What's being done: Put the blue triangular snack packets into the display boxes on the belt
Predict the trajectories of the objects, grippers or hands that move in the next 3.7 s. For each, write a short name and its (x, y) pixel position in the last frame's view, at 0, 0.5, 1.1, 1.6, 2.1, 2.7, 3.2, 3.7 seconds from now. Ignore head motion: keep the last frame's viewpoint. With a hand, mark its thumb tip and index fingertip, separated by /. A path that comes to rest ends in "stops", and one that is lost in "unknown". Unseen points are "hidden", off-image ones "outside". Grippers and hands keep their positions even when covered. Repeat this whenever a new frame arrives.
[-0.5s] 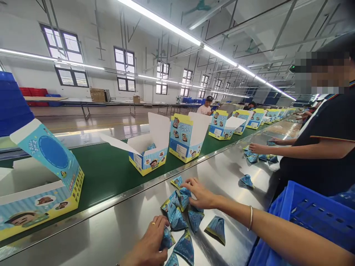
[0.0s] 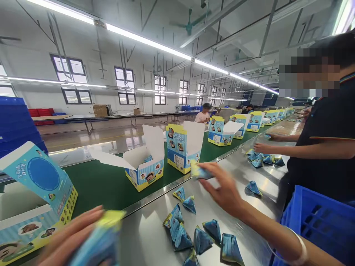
blue triangular snack packet: (171, 251) (136, 230) (154, 251) (182, 222) (200, 241) (139, 248) (143, 159) hidden
blue triangular snack packet: (200, 171) (203, 223) hidden hidden hidden hidden hidden hidden
blue triangular snack packet: (179, 194) (179, 194) (179, 194) (179, 194) (162, 203) (125, 231) (138, 159) hidden
right hand: (203, 181)/(197, 169) (222, 217)/(216, 215) (181, 244)/(174, 212) (176, 231)/(173, 204) (194, 242)/(204, 221) (137, 247)/(138, 220) (132, 161)/(142, 153) (158, 198)/(161, 174)

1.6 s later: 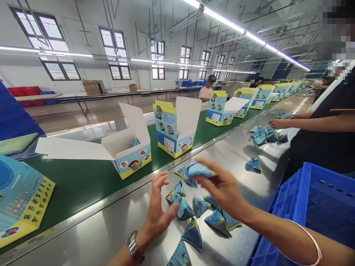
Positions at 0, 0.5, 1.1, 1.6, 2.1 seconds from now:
blue triangular snack packet: (200, 171) (216, 176) (175, 183) (160, 132) hidden
blue triangular snack packet: (182, 172) (175, 166) (161, 177) (154, 132) hidden
left hand: (177, 198)/(168, 176) (178, 166)/(175, 166) (159, 180)/(157, 175) outside/(141, 221) outside
right hand: (195, 176)/(192, 161) (211, 179)/(222, 163) (174, 182)/(170, 170) (153, 133)/(158, 127) (177, 160)/(176, 143)

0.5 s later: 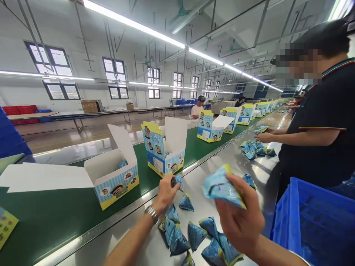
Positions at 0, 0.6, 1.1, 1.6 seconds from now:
blue triangular snack packet: (223, 188) (181, 200) (162, 146) hidden
blue triangular snack packet: (177, 182) (165, 193) (156, 146) hidden
left hand: (179, 182)/(176, 183) (162, 198)/(160, 192) outside/(142, 253) outside
right hand: (217, 192)/(227, 174) (181, 198)/(174, 184) (155, 147)/(159, 141) (180, 174)/(177, 157)

